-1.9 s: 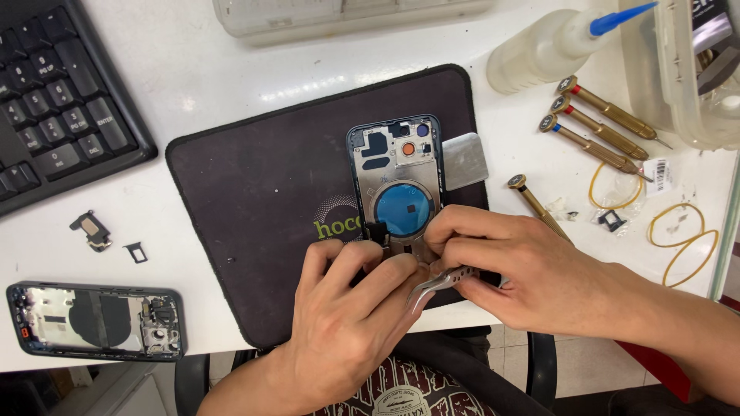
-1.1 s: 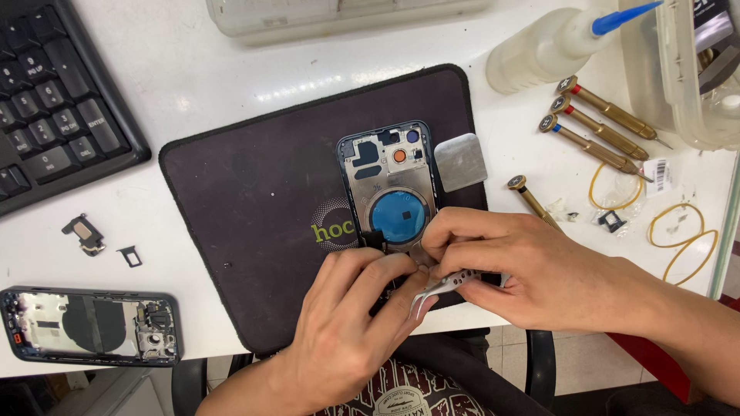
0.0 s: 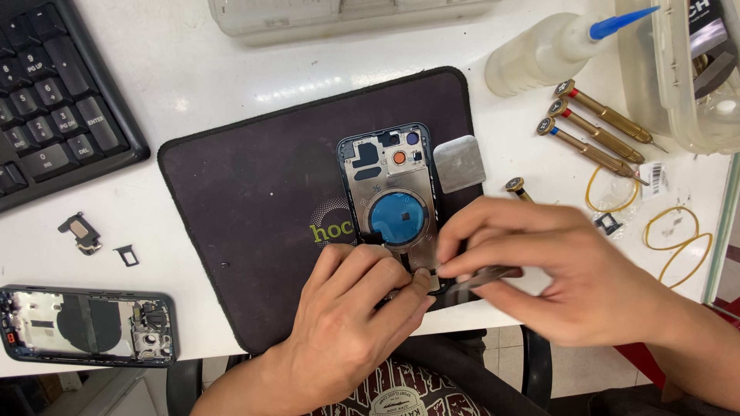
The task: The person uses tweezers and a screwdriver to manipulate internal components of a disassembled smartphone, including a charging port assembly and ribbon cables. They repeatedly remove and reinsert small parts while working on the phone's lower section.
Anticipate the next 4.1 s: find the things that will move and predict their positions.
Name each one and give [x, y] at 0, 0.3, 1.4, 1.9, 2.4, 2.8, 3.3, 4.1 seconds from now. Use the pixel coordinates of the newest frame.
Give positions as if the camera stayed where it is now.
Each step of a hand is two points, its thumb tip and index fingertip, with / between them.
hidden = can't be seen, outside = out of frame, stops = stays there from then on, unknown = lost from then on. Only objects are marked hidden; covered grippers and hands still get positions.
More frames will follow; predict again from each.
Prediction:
phone housing with blue charging coil: [392, 208] [391, 208] [394, 205] [398, 218] [393, 240] [392, 237] [391, 233] [390, 223]
curved metal tweezers: [480, 277] [534, 250] [528, 241] [522, 263] stops
brass screwdriver with black-ringed cap: [523, 194] [523, 194] [523, 194] [543, 225] [586, 234] hidden outside [565, 322]
left hand: [427, 311]/[429, 285] [427, 309]/[430, 281] [425, 306]/[432, 276] [425, 314]/[426, 294] [426, 337]/[425, 322] [421, 338]/[417, 324] [424, 338]/[419, 319] [419, 316]/[424, 299]
right hand: [477, 289]/[445, 275] [511, 256]/[487, 234] [525, 246]/[540, 222] [552, 231]/[558, 218] [619, 222]/[656, 176] unknown

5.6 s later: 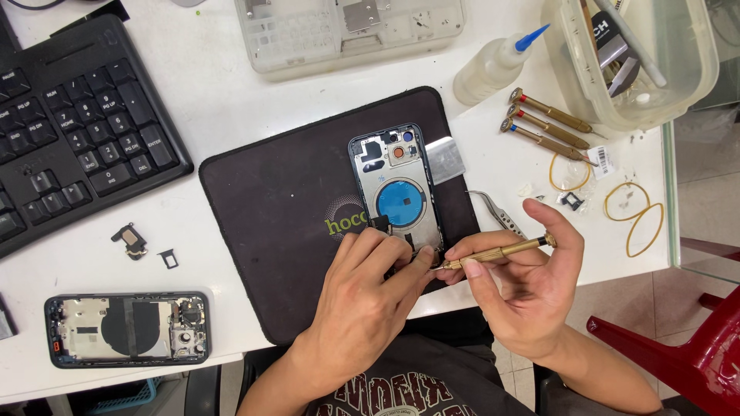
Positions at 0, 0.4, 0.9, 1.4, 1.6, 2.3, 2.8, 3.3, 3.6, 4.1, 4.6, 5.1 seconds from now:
brass screwdriver with black-ringed cap: [498, 252] [501, 254] [495, 252] [495, 250] [495, 251] [516, 268] [497, 272] [494, 272] [476, 275] [477, 279] stops
right hand: [470, 263]/[529, 202] [472, 263]/[534, 203] [471, 263]/[527, 202] [472, 261]/[522, 198] [471, 262]/[521, 197] [493, 269]/[562, 234] [478, 277]/[526, 252] [477, 278]/[523, 254] [462, 279]/[488, 258] [466, 298]/[457, 278] [491, 308]/[457, 271] [488, 299]/[448, 262]

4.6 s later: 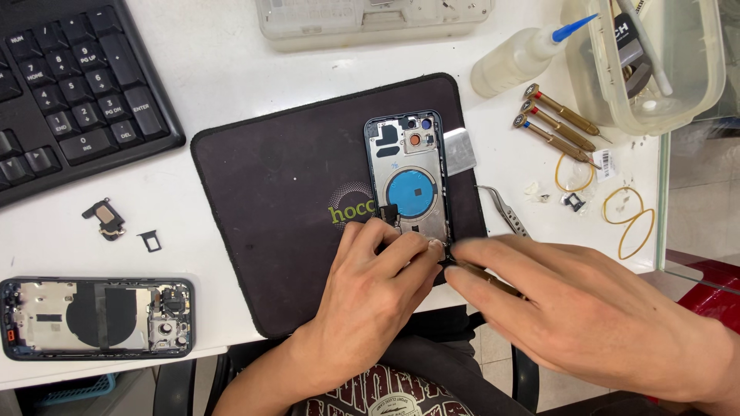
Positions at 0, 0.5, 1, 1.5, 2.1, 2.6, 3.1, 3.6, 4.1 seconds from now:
brass screwdriver with black-ringed cap: [495, 283] [493, 284] [496, 275] [570, 307] outside outside [533, 250] [511, 243] [507, 242]
left hand: [432, 277]/[440, 251] [432, 275]/[440, 250] [433, 276]/[439, 249] [438, 286]/[444, 264] [442, 293]/[446, 274] [439, 290]/[439, 271] [438, 281]/[439, 261] [440, 274]/[444, 254] [438, 271]/[444, 250]
right hand: [507, 310]/[474, 270] [504, 301]/[467, 261] [509, 299]/[471, 260] [522, 284]/[523, 242] outside outside [551, 245]/[584, 190] [518, 241]/[538, 197] [514, 240]/[531, 197]

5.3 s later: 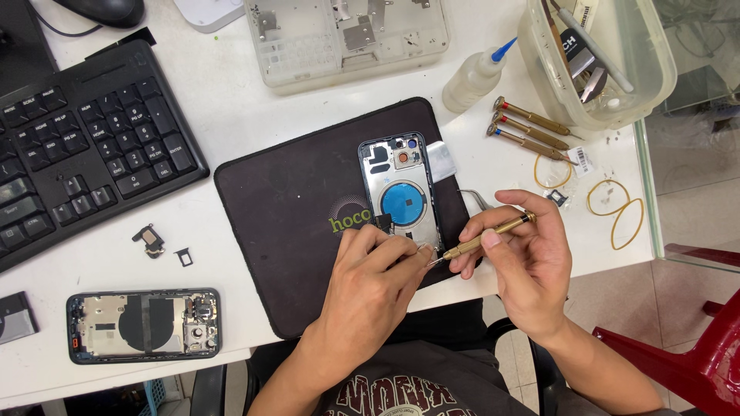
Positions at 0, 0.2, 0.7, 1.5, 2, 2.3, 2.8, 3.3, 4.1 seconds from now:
brass screwdriver with black-ringed cap: [486, 238] [512, 250] [488, 248] [480, 236] [479, 243] [457, 256] [459, 264] [484, 276] hidden
right hand: [493, 233]/[499, 195] [512, 248]/[551, 205] [467, 249]/[507, 220] [465, 235]/[500, 203] [461, 245]/[495, 216] [445, 261]/[465, 242] [451, 274]/[449, 265] [461, 287]/[449, 270] [482, 279]/[438, 240]

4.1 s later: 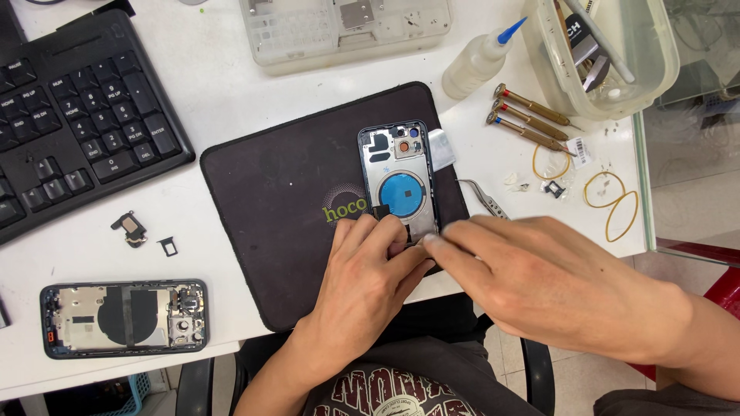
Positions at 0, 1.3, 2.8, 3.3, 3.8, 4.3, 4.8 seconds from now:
phone housing with blue charging coil: [400, 194] [398, 193] [399, 198] [396, 198] [398, 199] [397, 193] [397, 215]
brass screwdriver with black-ringed cap: hidden [428, 256] [418, 258] [420, 258] [421, 262] [518, 221] [439, 67]
left hand: [428, 266]/[428, 249] [400, 276]/[397, 244] [401, 275]/[397, 245] [405, 273]/[398, 248] [404, 276]/[397, 251] [403, 274]/[396, 250] [404, 296]/[398, 273]
right hand: [488, 272]/[443, 231] [431, 258]/[414, 242] [433, 258]/[415, 245] [433, 253]/[413, 247] [435, 256]/[413, 250] [483, 222]/[468, 205] [409, 81]/[432, 39]

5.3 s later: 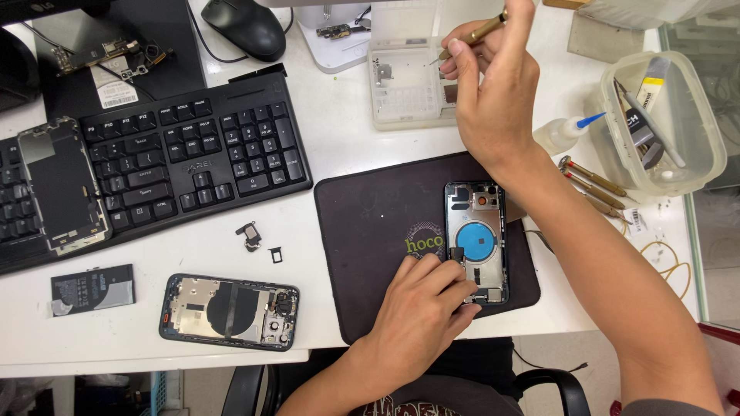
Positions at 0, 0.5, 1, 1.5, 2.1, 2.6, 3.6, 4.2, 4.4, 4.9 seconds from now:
brass screwdriver with black-ringed cap: [474, 37] [467, 34] [517, 133] [527, 260] [516, 253] [518, 256] [562, 273] [528, 289] [527, 285] [521, 286]
left hand: [478, 313]/[473, 294] [474, 310]/[469, 291] [474, 304]/[470, 286] [476, 300]/[471, 277] [477, 293]/[470, 280] [476, 293]/[469, 281] [476, 309]/[472, 278] [477, 299]/[472, 273] stops
right hand: [461, 38]/outside [458, 36]/outside [494, 143]/[554, 81] [509, 265]/[559, 221] [496, 259]/[541, 210] [497, 262]/[544, 217] [537, 270]/[606, 237] [503, 290]/[554, 266] [502, 290]/[556, 265] [497, 297]/[542, 266]

